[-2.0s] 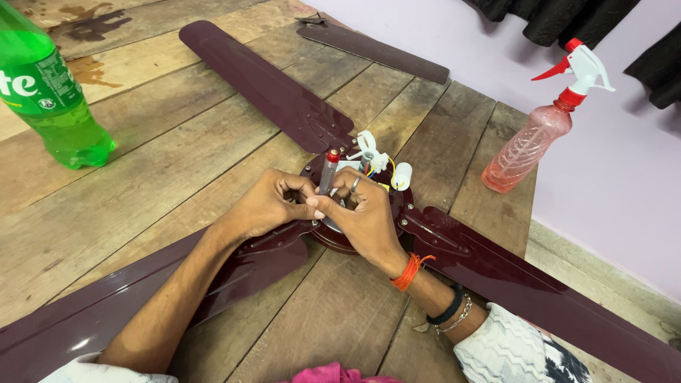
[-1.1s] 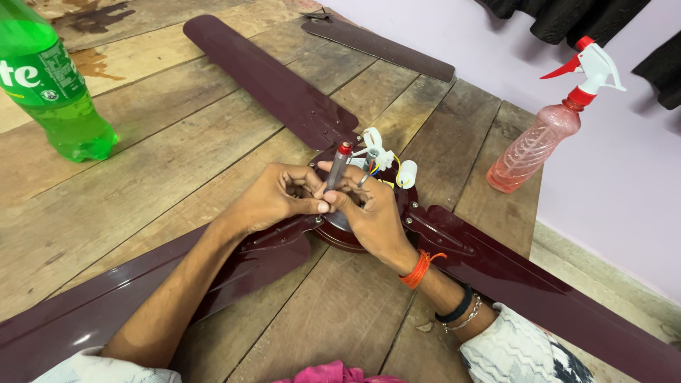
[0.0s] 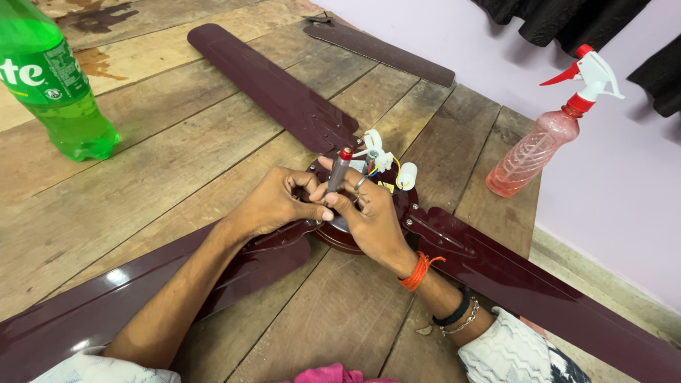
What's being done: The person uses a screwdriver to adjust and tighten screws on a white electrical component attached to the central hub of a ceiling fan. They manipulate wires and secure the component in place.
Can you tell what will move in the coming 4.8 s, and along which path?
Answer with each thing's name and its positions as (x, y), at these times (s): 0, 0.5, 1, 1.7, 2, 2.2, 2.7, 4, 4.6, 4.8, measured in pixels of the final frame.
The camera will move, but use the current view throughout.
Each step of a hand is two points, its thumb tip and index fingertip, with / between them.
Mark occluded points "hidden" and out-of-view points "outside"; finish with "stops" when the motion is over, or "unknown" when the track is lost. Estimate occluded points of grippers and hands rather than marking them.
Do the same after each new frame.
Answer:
left hand: (330, 215)/(316, 210) (331, 216)/(316, 210) (331, 216)/(320, 211) (333, 217)/(321, 211) (332, 217)/(318, 211) (332, 218)/(318, 211) (333, 219)/(318, 212) (330, 214)/(326, 209) (334, 214)/(333, 202) (332, 214)/(339, 184)
right hand: (327, 194)/(322, 159) (328, 192)/(324, 167) (323, 197)/(327, 162) (323, 189)/(324, 157) (325, 191)/(326, 160) (326, 193)/(325, 176) (327, 190)/(324, 155) (327, 195)/(323, 179) (326, 196)/(323, 176) (326, 197)/(329, 186)

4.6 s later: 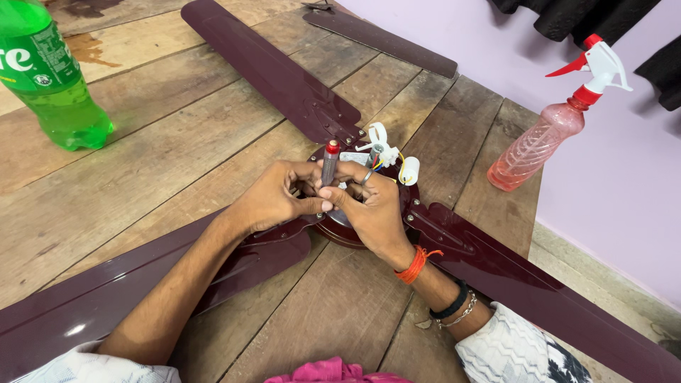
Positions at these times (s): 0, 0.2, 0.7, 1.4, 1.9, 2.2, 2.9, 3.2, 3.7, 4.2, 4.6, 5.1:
left hand: (333, 207)/(332, 195) (331, 208)/(338, 177) (327, 208)/(340, 169) (325, 209)/(338, 158) (323, 204)/(332, 147) (325, 210)/(333, 144) (326, 207)/(334, 141) (324, 207)/(331, 140) (326, 207)/(335, 138) (326, 208)/(333, 140) (326, 207)/(334, 142) (326, 207)/(332, 153)
right hand: (325, 189)/(322, 169) (325, 190)/(328, 178) (326, 186)/(326, 180) (322, 193)/(324, 186) (327, 189)/(322, 184) (320, 189)/(326, 188) (322, 189)/(322, 187) (325, 191)/(323, 184) (325, 188)/(320, 184) (324, 189)/(321, 184) (325, 188)/(329, 191) (326, 186)/(322, 186)

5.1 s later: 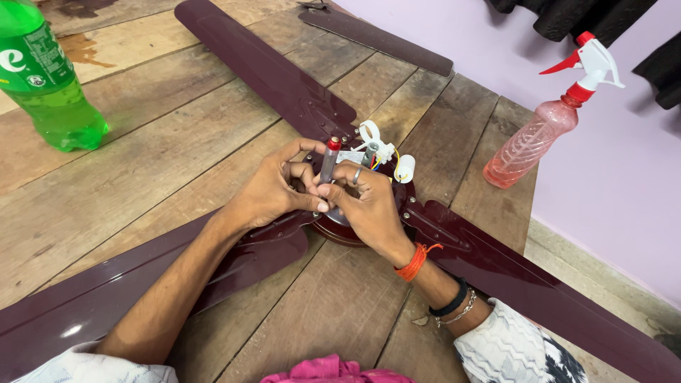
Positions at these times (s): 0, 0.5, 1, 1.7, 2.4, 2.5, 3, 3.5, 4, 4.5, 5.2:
left hand: (322, 206)/(328, 151) (329, 211)/(334, 151) (326, 208)/(329, 157) (325, 208)/(330, 152) (324, 205)/(334, 156) (324, 205)/(334, 158) (326, 207)/(336, 161) (326, 205)/(334, 167) (329, 209)/(338, 169) (327, 209)/(333, 176) (328, 209)/(333, 177)
right hand: (322, 185)/(318, 184) (317, 185)/(317, 181) (318, 192)/(316, 176) (323, 186)/(319, 175) (329, 182)/(318, 161) (328, 181)/(317, 161) (322, 184)/(320, 169) (322, 181)/(313, 156) (324, 188)/(320, 170) (325, 188)/(323, 159) (326, 186)/(322, 162)

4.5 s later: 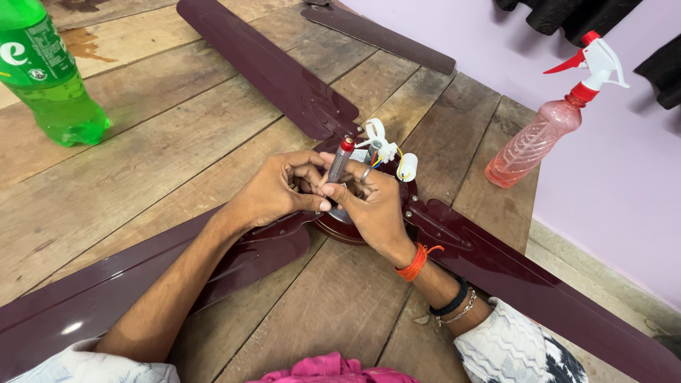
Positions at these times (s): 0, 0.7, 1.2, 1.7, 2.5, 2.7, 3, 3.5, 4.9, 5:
clear screwdriver with red cap: (339, 163) (340, 161) (341, 161) (340, 161) (333, 164) (333, 163) (339, 161) (342, 161) (349, 172) (363, 168)
right hand: (326, 185)/(324, 156) (328, 183)/(323, 160) (330, 182)/(323, 157) (325, 185)/(320, 172) (323, 183)/(314, 162) (325, 182)/(317, 155) (324, 185)/(323, 164) (329, 183)/(327, 147) (337, 184)/(338, 146) (348, 180)/(352, 144)

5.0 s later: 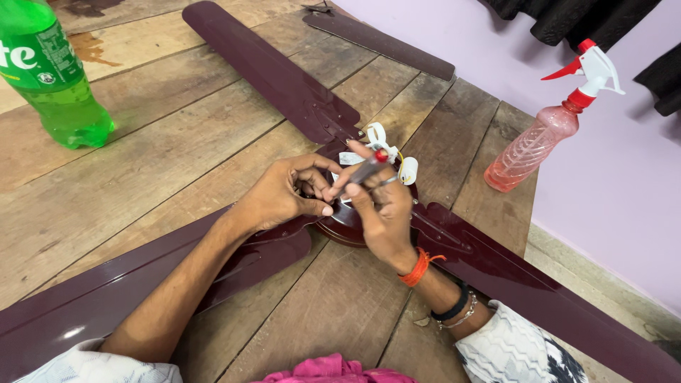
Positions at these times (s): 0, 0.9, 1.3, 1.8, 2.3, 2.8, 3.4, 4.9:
clear screwdriver with red cap: (365, 171) (414, 171) (421, 160) (418, 162) (430, 160) (440, 177) (442, 127) (454, 172)
white cylindrical capacitor with wires: (408, 170) (410, 185) (409, 165) (408, 168) (425, 172) (426, 141) (395, 136) (429, 146)
white plastic ring holder with terminal block: (380, 141) (380, 141) (380, 141) (383, 148) (378, 153) (377, 153) (372, 153) (380, 152)
left hand: (332, 213)/(340, 175) (328, 188)/(333, 169) (354, 179)/(353, 142) (374, 149)/(386, 131) (356, 148)/(377, 131) (358, 153)/(377, 136) (358, 157)/(373, 134) (366, 154)/(371, 126)
right hand: (350, 183)/(354, 148) (400, 204)/(409, 173) (411, 179)/(421, 157) (403, 180)/(409, 156) (415, 179)/(419, 158) (420, 156)/(428, 135) (404, 125)/(404, 113) (421, 158)/(439, 138)

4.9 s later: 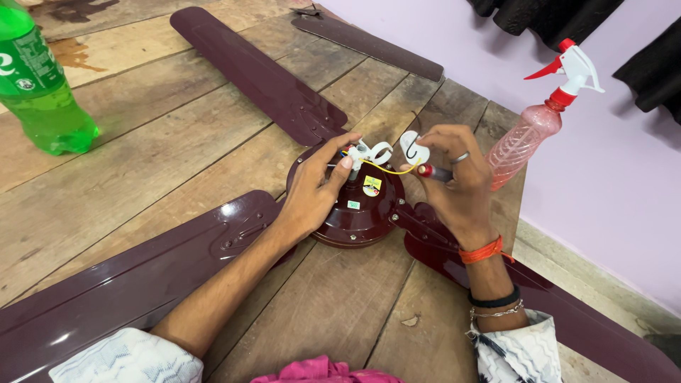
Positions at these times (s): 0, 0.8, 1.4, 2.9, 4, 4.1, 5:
clear screwdriver with red cap: (439, 173) (442, 157) (438, 157) (401, 154) (429, 171) (434, 173) (393, 197)
white cylindrical capacitor with wires: (415, 148) (396, 149) (395, 148) (369, 137) (372, 143) stops
left hand: (353, 156)/(358, 129) (359, 165)/(350, 131) (355, 167)/(351, 129) (349, 164)/(345, 123) (344, 158)/(349, 135) (344, 155)/(352, 136) (347, 158)/(353, 145)
right hand: (407, 160)/(424, 140) (399, 164)/(416, 144) (395, 160)/(411, 146) (383, 149)/(388, 127) (388, 162)/(390, 147) (389, 166)/(390, 152) (384, 182)/(379, 171)

